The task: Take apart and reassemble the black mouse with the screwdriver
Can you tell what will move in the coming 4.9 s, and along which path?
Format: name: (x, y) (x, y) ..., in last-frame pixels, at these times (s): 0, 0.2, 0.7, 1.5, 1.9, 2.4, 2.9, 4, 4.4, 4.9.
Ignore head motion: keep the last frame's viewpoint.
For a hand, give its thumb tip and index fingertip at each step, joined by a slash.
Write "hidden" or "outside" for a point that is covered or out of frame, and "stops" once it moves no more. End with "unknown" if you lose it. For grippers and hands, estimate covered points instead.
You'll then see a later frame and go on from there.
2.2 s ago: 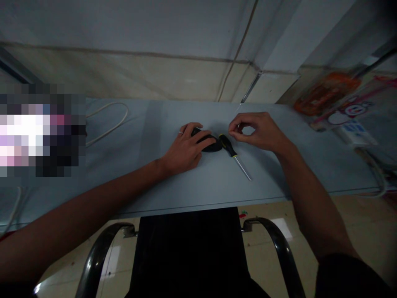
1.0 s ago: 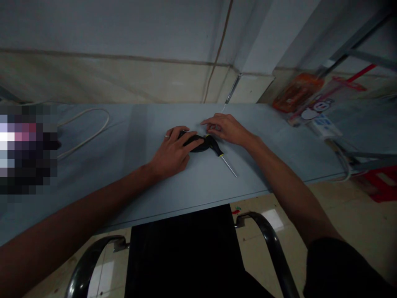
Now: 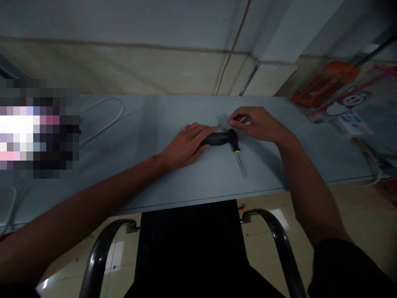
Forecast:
black mouse top shell: (212, 138) (213, 144) (214, 146) (205, 132) (206, 130) (208, 126) stops
black mouse base: (213, 142) (214, 150) (215, 153) (215, 149) stops
green and orange circuit board: hidden hidden hidden (212, 149) (212, 149) (212, 149) (215, 141) (218, 132) stops
left hand: (208, 147)/(219, 131) (211, 145)/(218, 135) (212, 161)/(216, 133) (210, 139)/(208, 123) (204, 135)/(203, 123) (213, 149)/(212, 142) (215, 147)/(216, 142) (216, 143)/(208, 125) (217, 143)/(207, 125) (215, 139)/(206, 126)
right hand: (228, 124)/(230, 125) (224, 129)/(222, 123) (215, 160)/(203, 127) (220, 135)/(214, 116) (233, 115)/(228, 112) (231, 117)/(226, 117) (220, 133)/(216, 132) (225, 141)/(224, 121) (223, 139)/(221, 120) (224, 136)/(219, 131)

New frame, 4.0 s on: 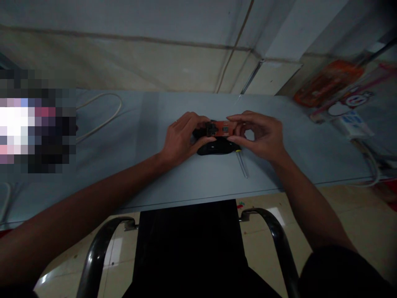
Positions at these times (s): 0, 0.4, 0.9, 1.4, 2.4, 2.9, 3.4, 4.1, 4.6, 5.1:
green and orange circuit board: (220, 129) (220, 127) (218, 128) (220, 133) (222, 129) (221, 131) (221, 131) (211, 145) stops
left hand: (218, 140)/(210, 122) (218, 140)/(208, 122) (217, 136)/(208, 123) (220, 145)/(215, 126) (217, 142)/(211, 122) (218, 144)/(221, 119) (219, 143)/(214, 124) (205, 133)/(208, 133) (206, 136)/(210, 136) (208, 146)/(210, 142)
right hand: (227, 139)/(226, 118) (225, 137)/(223, 117) (226, 133)/(221, 128) (229, 131)/(230, 137) (226, 141)/(226, 121) (231, 129)/(235, 144) (223, 142)/(221, 129) (215, 150)/(206, 140) (216, 150)/(207, 145) (223, 134)/(216, 128)

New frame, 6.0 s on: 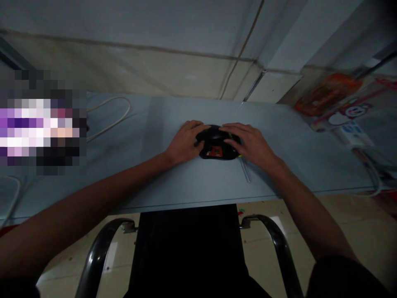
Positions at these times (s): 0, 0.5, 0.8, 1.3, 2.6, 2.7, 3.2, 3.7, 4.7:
black mouse top shell: (215, 135) (222, 133) (223, 145) (221, 146) (219, 145) (218, 143) (216, 148) (213, 146) (213, 143)
black mouse base: (220, 152) (220, 152) (221, 156) (219, 154) (218, 152) (216, 151) (216, 144) (212, 141) (212, 140)
left hand: (201, 141)/(210, 127) (218, 147)/(217, 123) (215, 161)/(223, 128) (213, 157)/(219, 132) (215, 156)/(220, 135) (215, 154)/(221, 132) (219, 149)/(214, 137) (215, 142)/(211, 133) (217, 151)/(222, 140)
right hand: (223, 140)/(218, 129) (225, 145)/(224, 125) (226, 158)/(222, 141) (223, 160)/(216, 143) (217, 155)/(211, 139) (215, 152)/(212, 137) (224, 129)/(221, 124) (221, 123)/(220, 118) (224, 122)/(223, 123)

